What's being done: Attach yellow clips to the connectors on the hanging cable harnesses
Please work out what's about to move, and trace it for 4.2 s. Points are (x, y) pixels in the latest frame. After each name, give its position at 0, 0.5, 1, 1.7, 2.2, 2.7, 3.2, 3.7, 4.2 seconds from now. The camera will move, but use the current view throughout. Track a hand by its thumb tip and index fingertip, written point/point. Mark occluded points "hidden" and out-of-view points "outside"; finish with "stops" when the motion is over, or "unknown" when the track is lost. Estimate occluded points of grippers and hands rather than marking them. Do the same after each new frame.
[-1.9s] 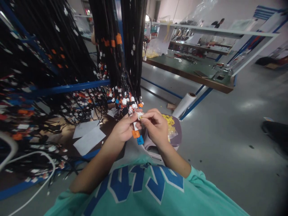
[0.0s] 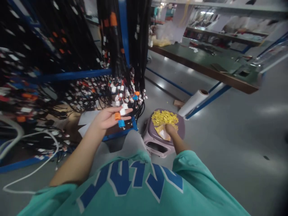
small yellow clip: hidden hidden hidden (121, 118) (123, 115) (125, 112) (127, 112) stops
left hand: (122, 110)/(124, 105) (121, 112)/(129, 106) (118, 115)/(126, 112) (124, 103)/(122, 114) (124, 111)/(125, 112) (122, 105)/(125, 111) (126, 106)/(128, 111) (127, 105)/(127, 112) (127, 105)/(126, 112)

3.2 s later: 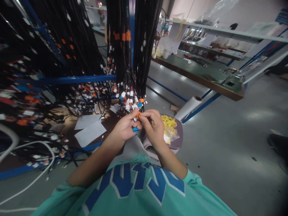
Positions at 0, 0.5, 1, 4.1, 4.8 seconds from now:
black cable harness with white, orange and blue connectors: (136, 117) (136, 117) (136, 117) (120, 110) (123, 114)
left hand: (136, 109)/(140, 114) (137, 109)/(139, 115) (137, 109)/(138, 115) (119, 111)/(120, 112) (130, 118)/(129, 114)
right hand: (141, 116)/(139, 117) (141, 117)/(139, 119) (141, 117)/(139, 119) (172, 127)/(170, 130) (137, 114)/(134, 113)

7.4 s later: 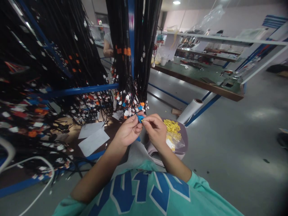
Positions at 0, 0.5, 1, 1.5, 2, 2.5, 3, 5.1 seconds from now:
black cable harness with white, orange and blue connectors: (140, 118) (141, 120) (143, 124) (136, 119) (139, 124) (141, 124) (135, 126) (134, 118)
left hand: (139, 119)/(143, 112) (142, 120)/(144, 116) (146, 123)/(148, 123) (148, 149)/(149, 147) (127, 109)/(126, 115) (129, 110)/(130, 115) (126, 114)/(129, 114) (125, 110)/(136, 107)
right hand: (144, 121)/(142, 122) (143, 122)/(143, 120) (150, 117)/(147, 117) (132, 97)/(133, 97) (137, 97)/(134, 99) (140, 97)/(134, 98) (128, 104)/(128, 101) (125, 87)/(123, 95)

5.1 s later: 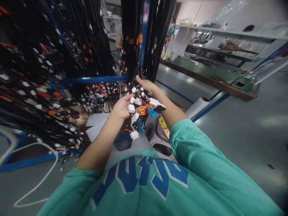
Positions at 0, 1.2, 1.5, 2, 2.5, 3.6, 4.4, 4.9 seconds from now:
black cable harness with white, orange and blue connectors: (141, 105) (140, 105) (139, 108) (137, 109) (138, 109) (138, 108) (137, 105) (139, 111)
left hand: (135, 97)/(145, 95) (135, 97)/(144, 95) (133, 102)/(142, 100) (130, 105)/(139, 103) (130, 104)/(140, 103) (131, 101)/(141, 101) (133, 95)/(136, 97) (141, 111)/(139, 107)
right hand: (135, 75)/(133, 83) (136, 75)/(133, 82) (135, 76)/(132, 85) (135, 78)/(136, 89) unknown

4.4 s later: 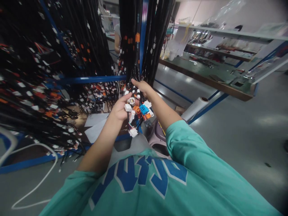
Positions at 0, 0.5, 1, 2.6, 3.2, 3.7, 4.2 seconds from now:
black cable harness with white, orange and blue connectors: (136, 106) (138, 111) (139, 107) (137, 107) (134, 106) (131, 108) (111, 111)
left hand: (132, 95)/(134, 98) (140, 112)/(138, 107) (140, 114)/(133, 105) (138, 106)/(144, 103) (134, 103)/(137, 103) (132, 107)/(136, 106) (112, 119)/(114, 116)
right hand: (131, 79)/(131, 84) (133, 78)/(134, 90) (137, 79)/(124, 86) (132, 81)/(133, 89) (134, 89)/(136, 92) (136, 88)/(136, 93) (128, 65)/(125, 46)

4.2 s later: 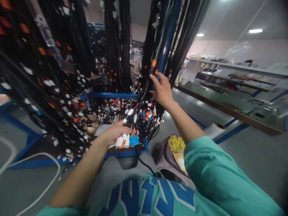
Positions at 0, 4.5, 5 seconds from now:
left hand: (133, 133)/(135, 130) (109, 155)/(107, 154) (129, 142)/(126, 141)

